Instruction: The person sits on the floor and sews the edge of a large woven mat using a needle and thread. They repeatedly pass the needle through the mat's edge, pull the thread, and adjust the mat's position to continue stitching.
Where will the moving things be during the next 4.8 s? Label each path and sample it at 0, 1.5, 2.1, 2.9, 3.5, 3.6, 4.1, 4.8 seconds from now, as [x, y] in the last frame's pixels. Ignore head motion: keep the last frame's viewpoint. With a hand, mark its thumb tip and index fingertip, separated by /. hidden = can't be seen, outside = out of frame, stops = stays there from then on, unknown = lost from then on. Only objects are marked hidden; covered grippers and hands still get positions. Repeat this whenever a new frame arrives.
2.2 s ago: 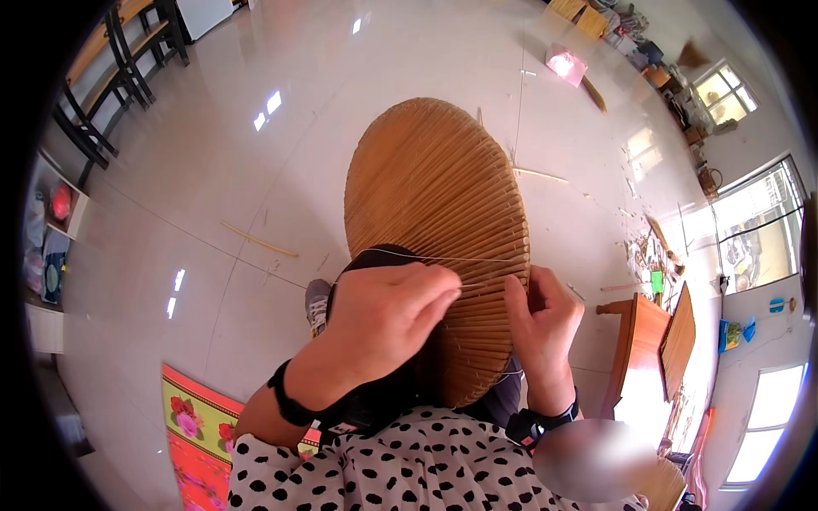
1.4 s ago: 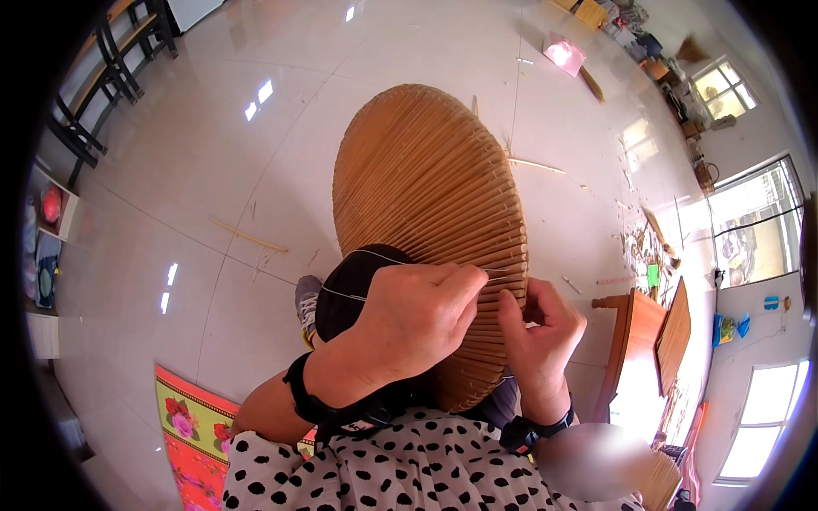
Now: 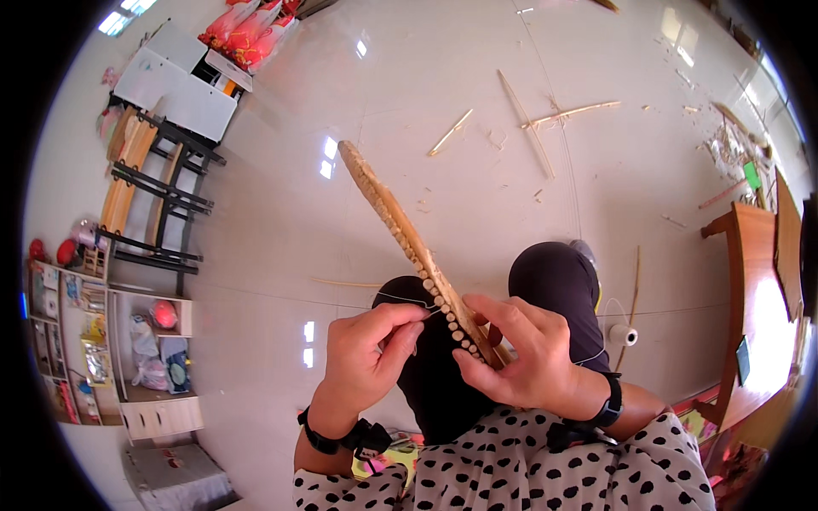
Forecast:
round woven straw mat: [422, 262] [444, 266] [435, 284] [410, 284] [435, 242] [435, 240] [422, 244] [437, 253]
sewing needle with white thread: [432, 313] [413, 336] [380, 354] [345, 393] [453, 286] [459, 283] [470, 270] [427, 300]
left hand: [414, 323]/[421, 315] [405, 328]/[402, 331] [375, 351]/[372, 349] [350, 388]/[348, 388] [447, 294]/[444, 286] [449, 292]/[445, 283] [454, 281]/[453, 279] [411, 309]/[411, 311]
right hand: [460, 351]/[472, 302] [454, 359]/[459, 315] [432, 379]/[430, 342] [428, 403]/[414, 369] [469, 314]/[491, 296] [471, 308]/[495, 296] [479, 275]/[513, 297] [502, 271]/[524, 284]

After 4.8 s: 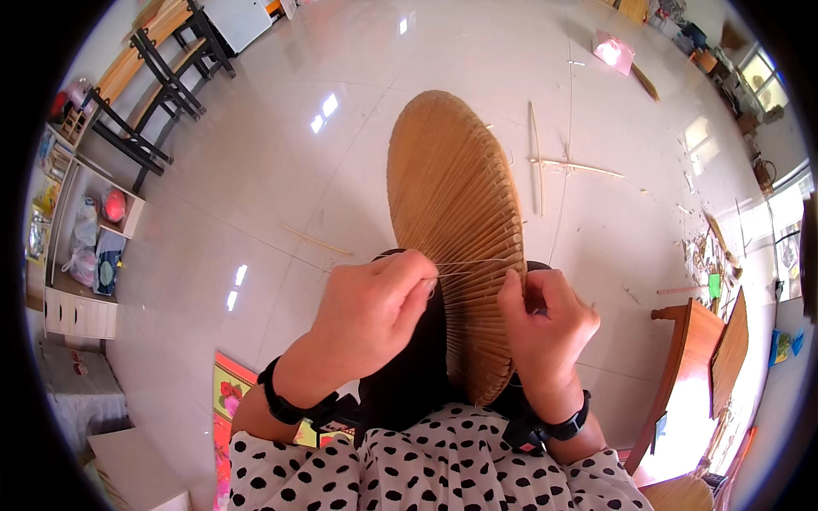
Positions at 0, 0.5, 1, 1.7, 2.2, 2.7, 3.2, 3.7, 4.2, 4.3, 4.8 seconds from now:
round woven straw mat: [460, 236] [460, 231] [459, 226] [453, 231] [449, 230] [443, 235] [457, 237] [451, 245] stops
sewing needle with white thread: [444, 275] [499, 278] [502, 281] [486, 290] [464, 290] [408, 306] [408, 308] [393, 320] [383, 324] [385, 321] [391, 318]
left hand: [423, 279]/[425, 280] [470, 291]/[482, 281] [471, 294]/[482, 284] [455, 301]/[466, 291] [436, 297]/[448, 289] [390, 308]/[401, 302] [396, 307]/[403, 304] [386, 316]/[391, 312] [376, 320]/[378, 316] stops
right hand: [513, 273]/[529, 291] [522, 286]/[537, 293] [521, 287]/[536, 295] [504, 296]/[518, 304] [484, 310]/[503, 295] [440, 334]/[463, 305] [438, 338]/[463, 309] [424, 346]/[449, 318] stops

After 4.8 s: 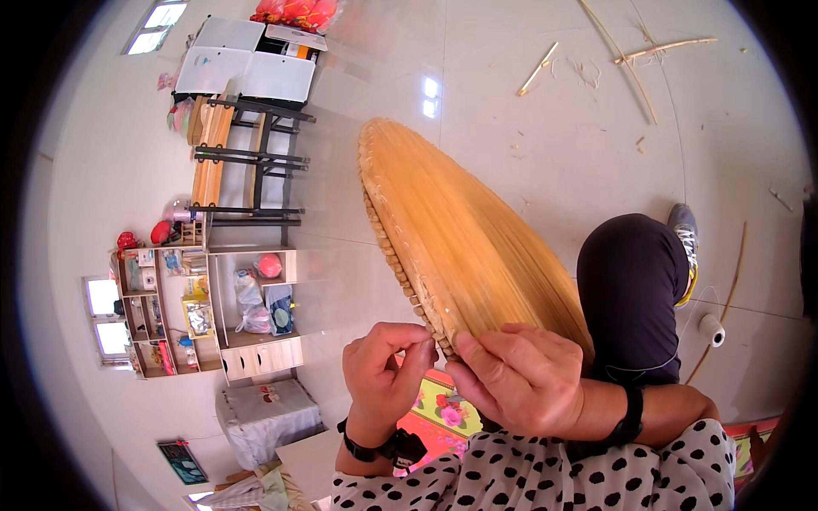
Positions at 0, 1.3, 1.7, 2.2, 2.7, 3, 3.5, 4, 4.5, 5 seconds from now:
round woven straw mat: [473, 249] [468, 302] [535, 204] [619, 231] [615, 221] [610, 234] [604, 235] [609, 240] [607, 239] [597, 248]
sewing needle with white thread: [436, 340] hidden hidden hidden [638, 311] [629, 326] [433, 336] [499, 351] [616, 338] [362, 349]
left hand: [424, 338]/[421, 336] [430, 247]/[411, 245] [483, 241]/[450, 242] [588, 298]/[573, 289] [626, 323]/[626, 315] [616, 329]/[616, 330] [392, 326]/[405, 313] [487, 349]/[486, 341] [599, 341]/[603, 337] [355, 351]/[372, 357]
right hand: [460, 364]/[468, 337] [495, 392]/[478, 395] [578, 280]/[582, 247] [604, 221]/[655, 220] [656, 271]/[680, 261] [651, 288]/[680, 280] [653, 293]/[681, 281] [653, 297]/[677, 284] [643, 294]/[671, 283] [630, 319]/[654, 300]

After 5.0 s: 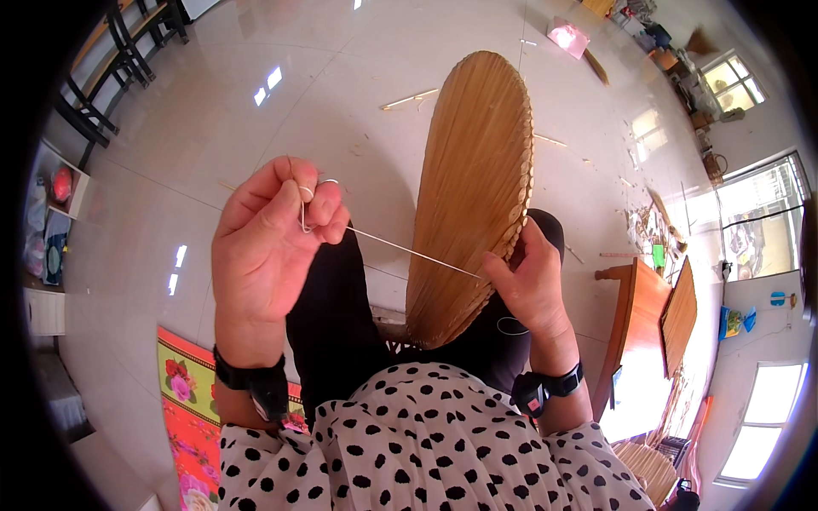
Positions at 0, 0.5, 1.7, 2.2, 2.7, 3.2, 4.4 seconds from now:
round woven straw mat: [470, 198] [475, 198] [476, 191] [475, 190] [473, 193] [414, 194] [427, 188]
sewing needle with white thread: [295, 181] [325, 201] [500, 279] [500, 278] [491, 275] [411, 266] [367, 280]
left hand: [284, 181]/[299, 198] [303, 182]/[310, 187] [477, 290]/[492, 277] [480, 289]/[492, 276] [463, 284]/[480, 274] [389, 272]/[404, 263] [357, 285]/[372, 272]
right hand: [491, 252]/[507, 243] [502, 254]/[516, 238] [518, 254]/[524, 233] [517, 255]/[523, 234] [496, 261]/[515, 253] [419, 303]/[436, 251] [405, 311]/[420, 248]

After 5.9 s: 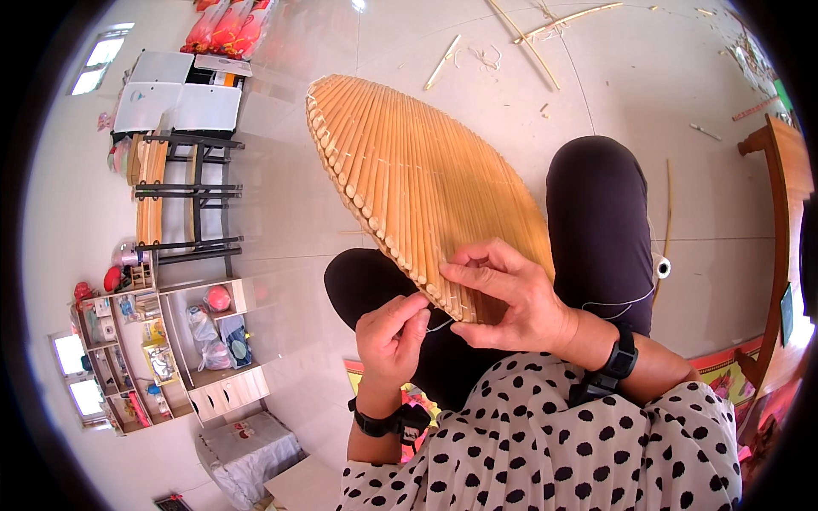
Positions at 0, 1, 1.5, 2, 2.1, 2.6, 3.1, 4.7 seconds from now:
round woven straw mat: [432, 201] [432, 200] [431, 201] [426, 197] [428, 191] [431, 227] [457, 140] [462, 190]
sewing needle with white thread: [429, 304] [431, 307] [429, 299] hidden hidden hidden hidden [509, 171]
left hand: [425, 309]/[425, 298] [425, 300]/[422, 298] [425, 296]/[415, 296] [401, 282]/[387, 262] [366, 269]/[345, 233] [401, 232]/[397, 213] [408, 172]/[390, 172] [507, 186]/[495, 172]
right hand: [461, 330]/[447, 270] [461, 324]/[446, 270] [459, 323]/[445, 270] [465, 306]/[458, 257] [471, 297]/[465, 250] [535, 255]/[534, 224] [496, 240]/[482, 224] [517, 179]/[540, 160]

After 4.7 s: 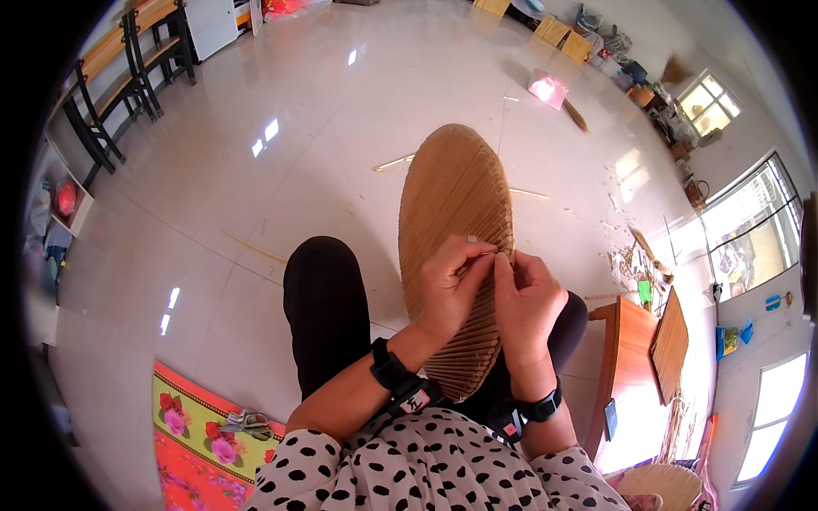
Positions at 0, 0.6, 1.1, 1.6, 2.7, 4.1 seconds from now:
sewing needle with white thread: [496, 252] [498, 247] [508, 253] [506, 256] [474, 242] [356, 197]
left hand: [488, 259]/[488, 248] [447, 244]/[451, 236] [498, 253]/[501, 247] [505, 264]/[507, 250] [470, 238]/[476, 237] [361, 198]/[376, 196]
right hand: [501, 257]/[511, 255] [511, 251]/[520, 254] [511, 260]/[517, 258] [523, 267]/[527, 263] [519, 253]/[521, 260] [506, 258]/[509, 262]

